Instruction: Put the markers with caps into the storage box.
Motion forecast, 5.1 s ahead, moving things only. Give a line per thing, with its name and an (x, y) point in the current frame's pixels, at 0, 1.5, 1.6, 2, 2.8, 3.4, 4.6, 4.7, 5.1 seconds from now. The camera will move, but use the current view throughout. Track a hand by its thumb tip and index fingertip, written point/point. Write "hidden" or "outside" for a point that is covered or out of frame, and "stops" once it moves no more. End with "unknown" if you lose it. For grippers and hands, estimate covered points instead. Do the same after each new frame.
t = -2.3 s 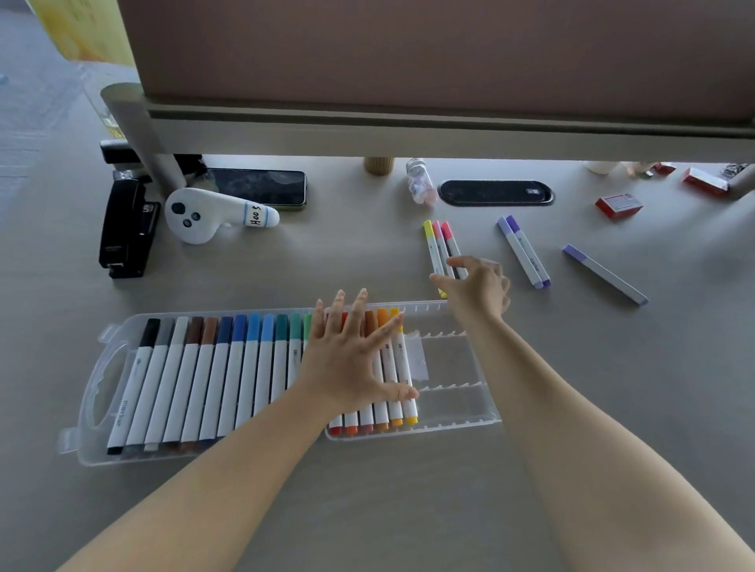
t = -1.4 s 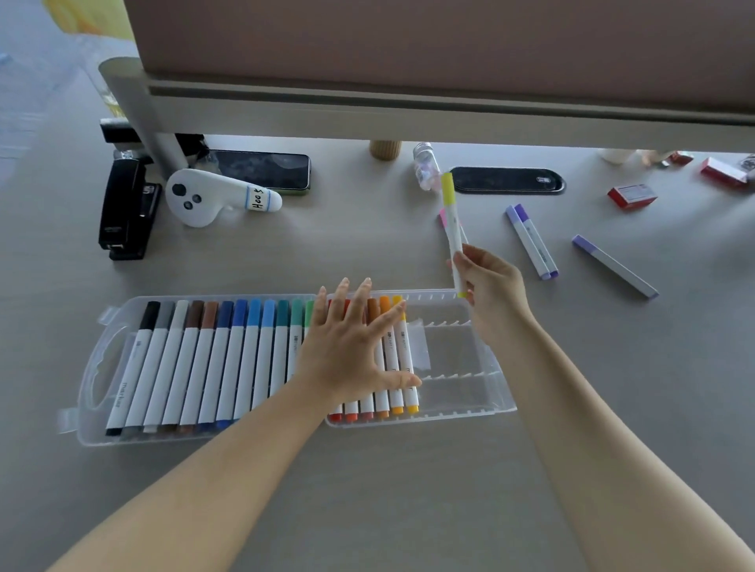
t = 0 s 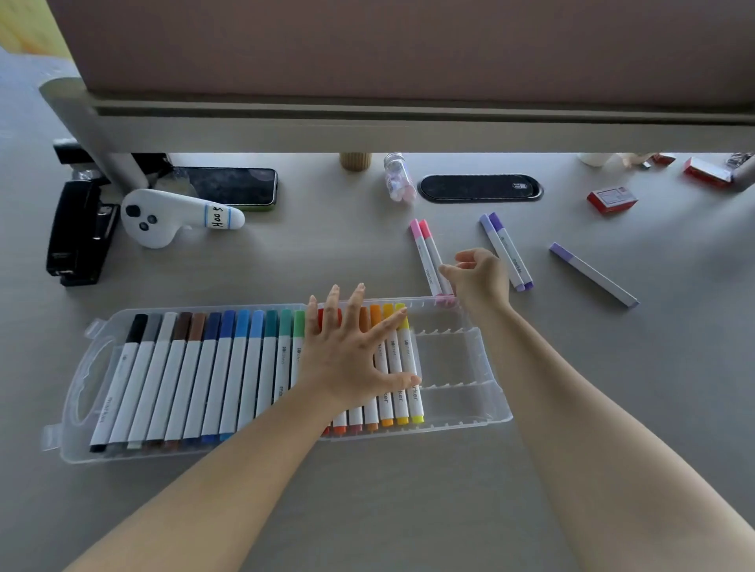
coral-pink-capped marker: (438, 261) (397, 356) (396, 357) (412, 352) stops
light-pink-capped marker: (427, 261) (427, 261) (427, 261) (427, 261) (435, 235) (411, 341) (446, 351) stops
left hand: (419, 372)/(406, 296) (374, 379)/(342, 297) (381, 379)/(348, 300) (404, 374)/(391, 298) (403, 372)/(384, 290) (396, 375)/(352, 282) (459, 371)/(440, 293) (462, 364)/(450, 290) (463, 360)/(448, 288)
right hand: (442, 259)/(456, 252) (382, 353)/(391, 358) (384, 350)/(394, 359) (431, 268)/(438, 249) (445, 261)/(442, 241) (406, 359)/(408, 338) (500, 253)/(513, 237) (499, 253)/(512, 241) (504, 256)/(500, 256)

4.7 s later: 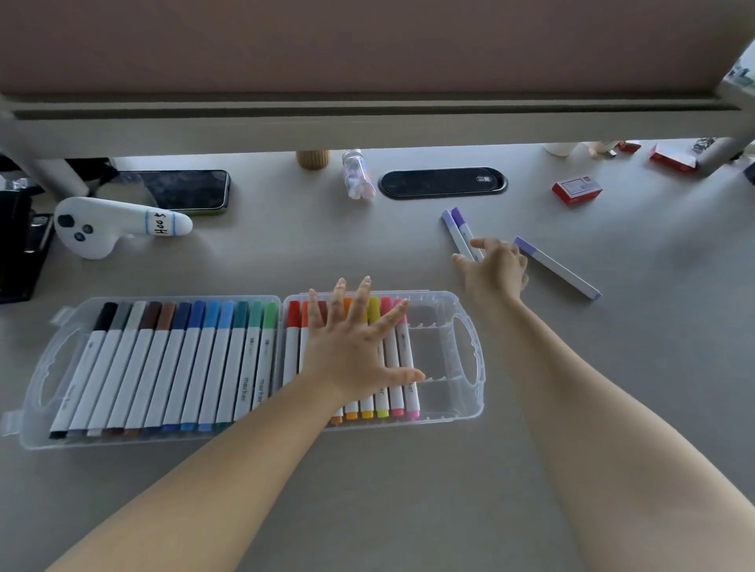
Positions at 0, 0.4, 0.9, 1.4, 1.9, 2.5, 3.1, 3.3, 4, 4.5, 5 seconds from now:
pale periwinkle-capped marker: (461, 244) (452, 245) (414, 306) (419, 357) stops
lavender-capped marker: (558, 269) (558, 269) (558, 269) (558, 269) (558, 269) (516, 269) (440, 336) (432, 355) (431, 361) stops
dark-purple-capped marker: (471, 239) (471, 239) (471, 239) (471, 239) (471, 239) (471, 239) (471, 239) (471, 239) (471, 239) (464, 250) (447, 350)
left hand: (420, 366)/(408, 290) (420, 363)/(406, 288) (401, 342)/(360, 275) (383, 345)/(357, 288) (431, 353)/(405, 279) (454, 364)/(431, 283) (435, 381)/(405, 287) (423, 373)/(387, 286) (440, 374)/(420, 292) (436, 372)/(418, 292) (430, 371)/(391, 288)
right hand: (459, 250)/(474, 237) (466, 252)/(463, 253) (416, 311)/(417, 331) (420, 332)/(422, 340) (482, 250)/(506, 230) (518, 270)/(503, 254) (425, 316)/(430, 289) (410, 329)/(420, 299) (463, 241)/(488, 227) (458, 243)/(457, 249) (431, 330)/(440, 320)

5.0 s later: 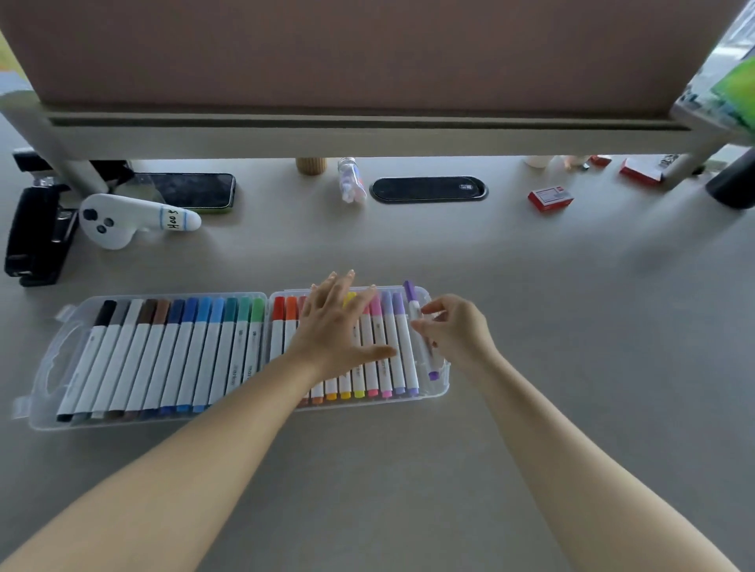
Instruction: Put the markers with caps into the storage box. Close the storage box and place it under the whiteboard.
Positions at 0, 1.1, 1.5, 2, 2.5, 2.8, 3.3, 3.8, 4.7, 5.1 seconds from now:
clear plastic marker storage box: (250, 355) (250, 355) (244, 347) (219, 319) (88, 371) (122, 383) (141, 407) (55, 404) (10, 406) outside
coral-pink-capped marker: (368, 343) (368, 343) (368, 343) hidden hidden hidden hidden outside outside outside
light-pink-capped marker: (381, 342) (381, 342) (381, 342) hidden hidden hidden hidden outside outside outside
pale periwinkle-capped marker: (393, 342) (393, 342) (393, 342) hidden hidden hidden hidden outside outside outside
lavender-capped marker: (406, 342) (406, 342) (406, 342) (230, 356) outside outside outside outside outside hidden
dark-purple-capped marker: (421, 330) (440, 351) (440, 351) (212, 370) outside outside outside outside outside hidden
left hand: (406, 348)/(376, 280) (430, 379)/(416, 306) (419, 398)/(398, 320) (316, 377)/(272, 326) outside outside outside outside outside unknown
right hand: (411, 317)/(420, 310) (443, 318)/(436, 317) (438, 305)/(433, 297) (297, 301)/(310, 237) outside/(4, 309) outside/(26, 311) (12, 374)/(38, 351) outside outside outside

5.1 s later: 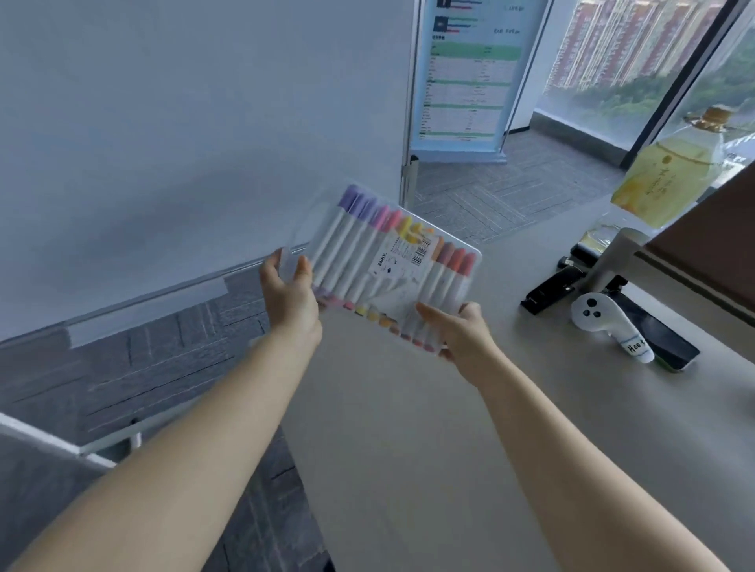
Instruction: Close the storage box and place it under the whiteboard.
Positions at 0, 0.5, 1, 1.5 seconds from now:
clear plastic marker storage box: (387, 265) (191, 273) (163, 280) (170, 285)
coral-pink-capped marker: (373, 259) (103, 273) (90, 277) (98, 284)
light-pink-capped marker: (363, 255) (79, 276) (73, 279) (83, 288)
pale periwinkle-capped marker: (350, 250) (67, 280) (66, 283) (76, 292)
lavender-capped marker: (337, 243) (67, 284) (66, 289) (77, 297)
dark-purple-capped marker: (328, 233) (45, 285) (49, 292) (62, 299)
left hand: (300, 255)/(287, 244) (86, 317)/(52, 323) (80, 315)/(54, 320) (88, 321)/(63, 322)
right hand: (422, 309)/(434, 316) (202, 292)/(229, 255) (172, 285)/(190, 265) (176, 291)/(191, 277)

